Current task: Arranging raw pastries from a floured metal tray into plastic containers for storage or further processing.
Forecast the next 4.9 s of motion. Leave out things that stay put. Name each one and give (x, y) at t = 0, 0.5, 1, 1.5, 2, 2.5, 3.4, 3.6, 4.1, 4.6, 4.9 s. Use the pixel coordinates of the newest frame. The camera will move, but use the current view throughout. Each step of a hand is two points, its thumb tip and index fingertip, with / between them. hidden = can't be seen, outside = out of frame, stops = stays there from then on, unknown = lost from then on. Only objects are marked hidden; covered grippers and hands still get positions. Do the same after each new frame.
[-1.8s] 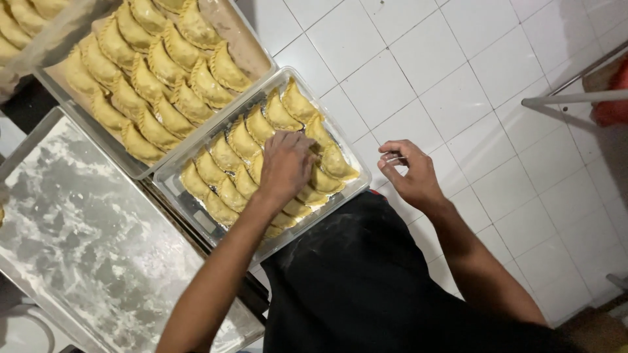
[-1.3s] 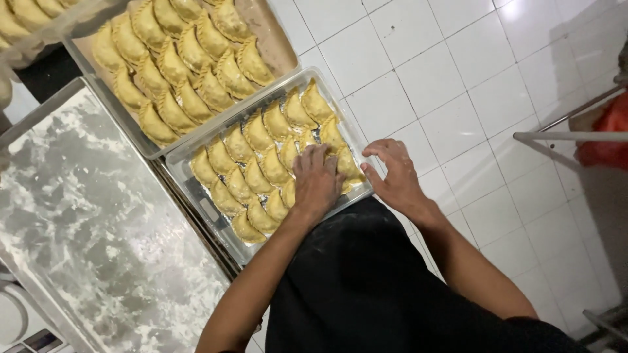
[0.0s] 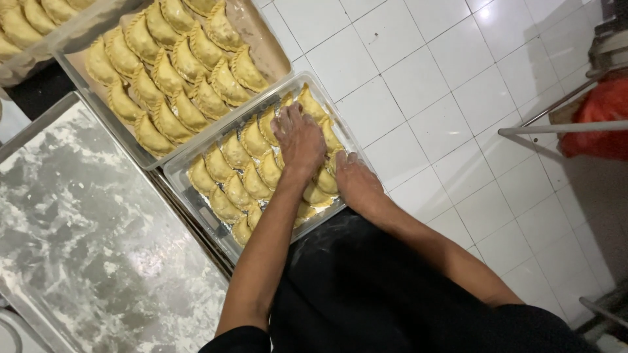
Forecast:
left hand: (318, 132)/(307, 125) (337, 140)/(333, 134) (317, 133)/(300, 109) (308, 121)/(307, 96) (335, 149)/(327, 133) (336, 130)/(319, 126) (286, 160)/(279, 151) (254, 179)/(249, 171) (243, 209)/(232, 198) (282, 200)/(272, 184) (284, 185)/(276, 168)
right hand: (346, 186)/(342, 157) (367, 157)/(359, 156) (350, 167)/(349, 159) (370, 180)/(368, 172) (369, 180)/(366, 171) (342, 175)/(343, 159) (346, 142)/(338, 138) (324, 129)/(313, 125) (306, 146)/(300, 137) (314, 167)/(308, 156) (298, 174)/(291, 163)

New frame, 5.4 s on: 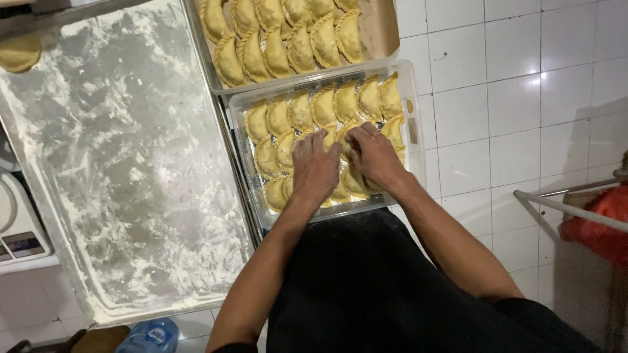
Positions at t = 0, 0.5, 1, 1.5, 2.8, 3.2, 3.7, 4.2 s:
left hand: (337, 161)/(337, 152) (321, 153)/(322, 143) (281, 142)/(280, 135) (272, 144)/(273, 141) (278, 147)/(275, 144) (291, 162)/(290, 157) (325, 183)/(316, 163) (208, 128)/(181, 108)
right hand: (351, 154)/(348, 141) (356, 154)/(351, 140) (370, 149)/(370, 136) (396, 133)/(398, 128) (420, 134)/(411, 126) (405, 144)/(399, 141) (342, 184)/(340, 161) (328, 175)/(314, 205)

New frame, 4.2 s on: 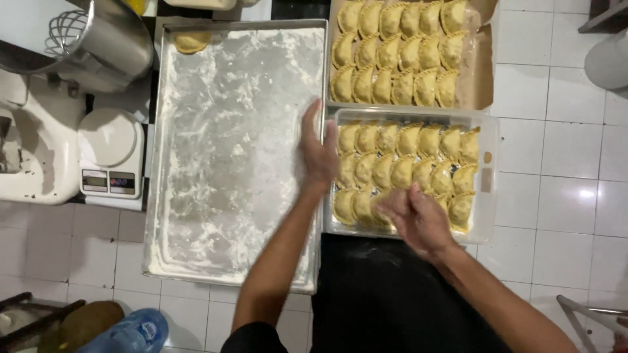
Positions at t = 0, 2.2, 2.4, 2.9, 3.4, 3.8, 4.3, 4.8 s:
raw yellow crimped pastry: (191, 41) hidden (246, 80) (386, 173) (395, 192) (377, 199) (354, 199) (279, 219)
left hand: (329, 120)/(314, 100) (242, 52)/(234, 52) (254, 87)/(242, 88) (385, 159)/(382, 154) (385, 189)/(372, 183) (371, 208)/(359, 195) (319, 209)/(310, 198) (284, 217)/(284, 213)
right hand: (422, 181)/(401, 205) (424, 193)/(427, 186) (422, 187)/(420, 188) (383, 204)/(392, 184) (398, 201)/(401, 192) (383, 198)/(387, 193) (356, 196)/(362, 190) (288, 226)/(285, 201)

